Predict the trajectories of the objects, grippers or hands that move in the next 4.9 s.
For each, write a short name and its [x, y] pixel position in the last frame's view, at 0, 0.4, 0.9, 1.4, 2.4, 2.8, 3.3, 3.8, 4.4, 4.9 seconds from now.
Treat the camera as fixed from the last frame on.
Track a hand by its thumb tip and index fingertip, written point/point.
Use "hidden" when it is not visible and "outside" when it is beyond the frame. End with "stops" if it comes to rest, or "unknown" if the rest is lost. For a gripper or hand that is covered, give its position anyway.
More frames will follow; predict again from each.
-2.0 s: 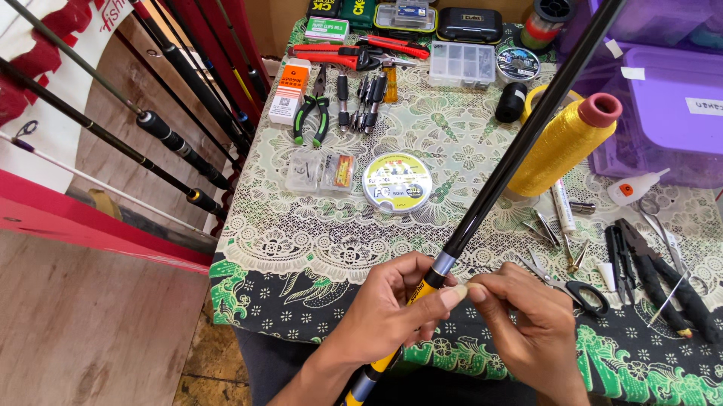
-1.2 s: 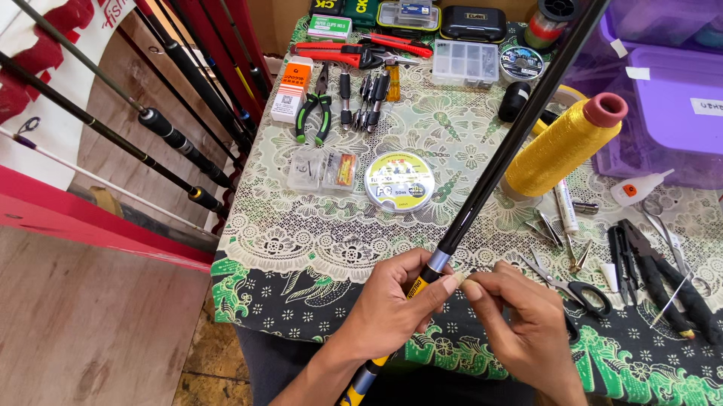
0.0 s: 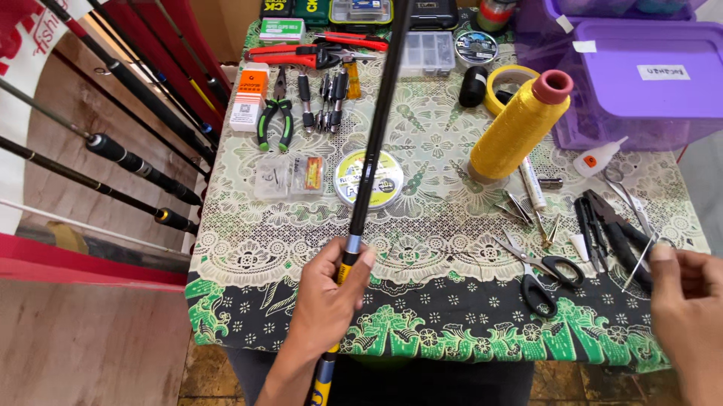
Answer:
black and yellow fishing rod: [369, 169] [336, 166] [342, 164] [349, 167] [358, 165] [364, 168] [376, 182] [376, 180] [371, 180] [355, 176]
long thin metal needle: [639, 263] [641, 261] [558, 241] [442, 212] [443, 213] [427, 240] [400, 286] [403, 283] [401, 281] [445, 205]
left hand: [373, 259]/[373, 263] [346, 250]/[345, 254] [349, 246]/[350, 251] [354, 248]/[353, 256] [361, 248]/[358, 258] [365, 254]/[362, 264] [372, 267]/[370, 274] [370, 266]/[368, 274] [369, 266]/[363, 276] [357, 261]/[356, 269]
right hand: [661, 249]/[666, 258] [643, 245]/[646, 261] [545, 236]/[550, 234] [425, 206]/[431, 203] [425, 207]/[430, 204] [434, 218]/[438, 218] [425, 294]/[430, 289] [425, 290]/[431, 287] [422, 291]/[430, 286] [426, 198]/[434, 197]

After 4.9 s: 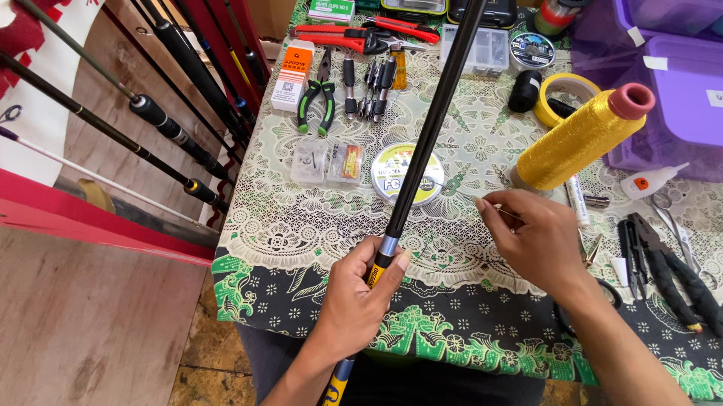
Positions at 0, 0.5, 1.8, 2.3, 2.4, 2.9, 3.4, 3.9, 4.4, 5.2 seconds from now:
black and yellow fishing rod: [416, 171] [416, 172] [436, 180] [433, 179] [427, 177] [399, 175] [390, 171] [400, 172] [408, 177] [394, 177]
long thin metal needle: [506, 213] [503, 214] [465, 292] [480, 296] [525, 306] [599, 295] [596, 253] [597, 254] [638, 259] [665, 251]
left hand: [408, 260]/[404, 268] [408, 258]/[402, 268] [423, 268]/[412, 280] [421, 269]/[412, 279] [415, 266]/[409, 273] [395, 265]/[392, 268] [388, 263]/[385, 266] [398, 263]/[394, 266] [407, 269]/[405, 272] [395, 275]/[396, 276]
right hand: [479, 204]/[487, 203] [476, 206]/[483, 206] [478, 300]/[482, 300] [492, 306]/[498, 302] [512, 304]/[519, 300] [623, 287]/[626, 290] [596, 267]/[597, 269] [594, 268]/[593, 268] [642, 264]/[639, 271] [686, 230]/[673, 218]

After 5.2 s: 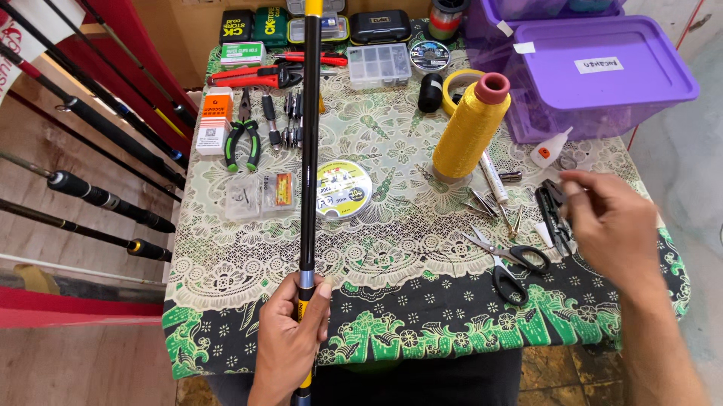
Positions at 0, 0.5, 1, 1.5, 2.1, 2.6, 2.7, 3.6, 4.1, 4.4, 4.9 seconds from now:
black and yellow fishing rod: [308, 197] [307, 198] [308, 197] [306, 198] [306, 198] [308, 198] [309, 198] [314, 190] [323, 172] [335, 160] [344, 144]
long thin metal needle: [568, 209] [633, 203] [640, 172] [614, 185] [580, 201] [562, 202] [561, 201] [548, 204] stops
black-handled pliers: [587, 224] [593, 225] [590, 208] [592, 201] stops
black thread snips: [550, 217] [550, 217] [550, 217] [550, 217] [522, 226] [514, 218] stops
left hand: [328, 288]/[331, 289] [328, 289]/[329, 292] [329, 288]/[329, 293] [328, 287]/[330, 294] [327, 287]/[328, 292] [329, 285]/[328, 290] [329, 286]/[330, 290] [330, 267]/[332, 270] [337, 248]/[336, 253] [346, 231]/[346, 235] [351, 208]/[349, 217]
right hand: [569, 187]/[559, 179] [591, 252]/[613, 208] [610, 235]/[620, 177] [589, 221]/[603, 205] [551, 233]/[550, 221] [543, 230]/[557, 214] [549, 228]/[556, 215] [591, 375]/[570, 391] [486, 177]/[561, 239] [498, 246]/[519, 240] [497, 230]/[504, 215]

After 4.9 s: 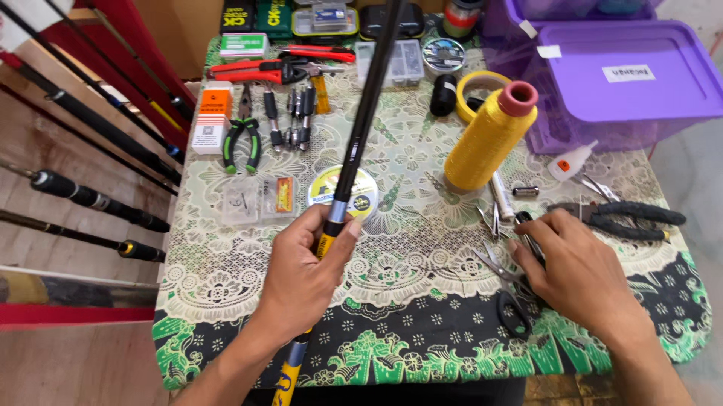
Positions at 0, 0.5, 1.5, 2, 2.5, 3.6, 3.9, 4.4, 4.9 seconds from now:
black and yellow fishing rod: [355, 156] [359, 150] [374, 158] [390, 169] stops
brass-tinted nail clipper: [517, 241] [521, 233] [430, 237] [421, 254] [414, 258] [404, 260] [398, 258] stops
left hand: [360, 226]/[357, 236] [360, 227]/[360, 229] [370, 253]/[363, 229] [378, 255]/[376, 246] [380, 256]/[376, 253] [379, 256]/[373, 258] [379, 256]/[373, 259] [378, 253]/[368, 264] [379, 257]/[366, 266]
right hand: [514, 250]/[522, 234] [518, 244]/[526, 241] [422, 246]/[423, 227] [414, 270]/[434, 226] [401, 269]/[423, 241] [392, 266]/[403, 238] [384, 263]/[394, 238] [380, 263]/[390, 241] [378, 263]/[388, 242]

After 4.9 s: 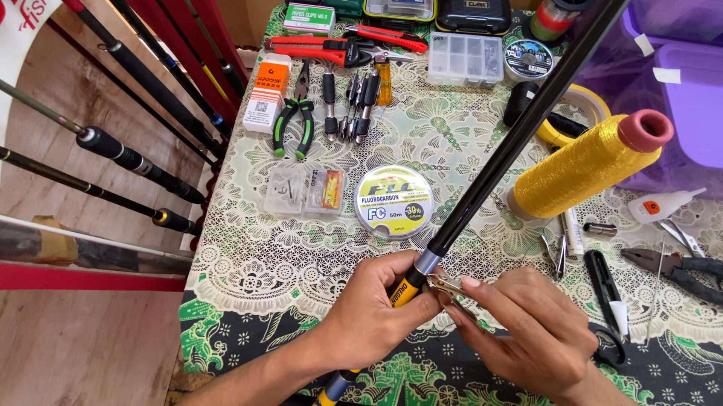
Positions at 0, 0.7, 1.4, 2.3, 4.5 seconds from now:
black and yellow fishing rod: [476, 192] [475, 193] [453, 184] [439, 180] [437, 171]
brass-tinted nail clipper: [452, 289] [450, 288] [531, 281] hidden [532, 342]
left hand: [449, 292]/[434, 301] [445, 291]/[434, 302] [441, 283]/[434, 283] [433, 279]/[427, 280] [434, 288]/[417, 247]
right hand: [450, 301]/[470, 282] [449, 302]/[467, 283] [532, 306]/[543, 274] [430, 304]/[427, 266] outside

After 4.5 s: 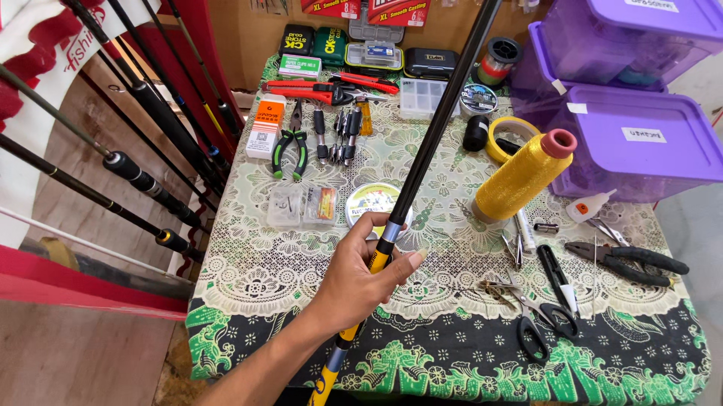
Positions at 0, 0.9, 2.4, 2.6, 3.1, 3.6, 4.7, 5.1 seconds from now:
black and yellow fishing rod: [417, 173] [457, 239] [463, 228] [463, 228] [460, 229] [462, 230] [477, 239] [460, 238]
left hand: [420, 258]/[405, 233] [442, 402]/[420, 335] [420, 343]/[404, 319] [420, 343]/[409, 319] [416, 342]/[404, 313] [416, 342]/[405, 314] [425, 361]/[415, 318] [430, 360]/[406, 309]
right hand: [712, 57]/[689, 84] [451, 307]/[441, 317] [449, 333]/[442, 339] [447, 334]/[440, 339] [443, 333]/[437, 333] [448, 334]/[442, 332] [449, 329]/[445, 330] [426, 360]/[418, 358]

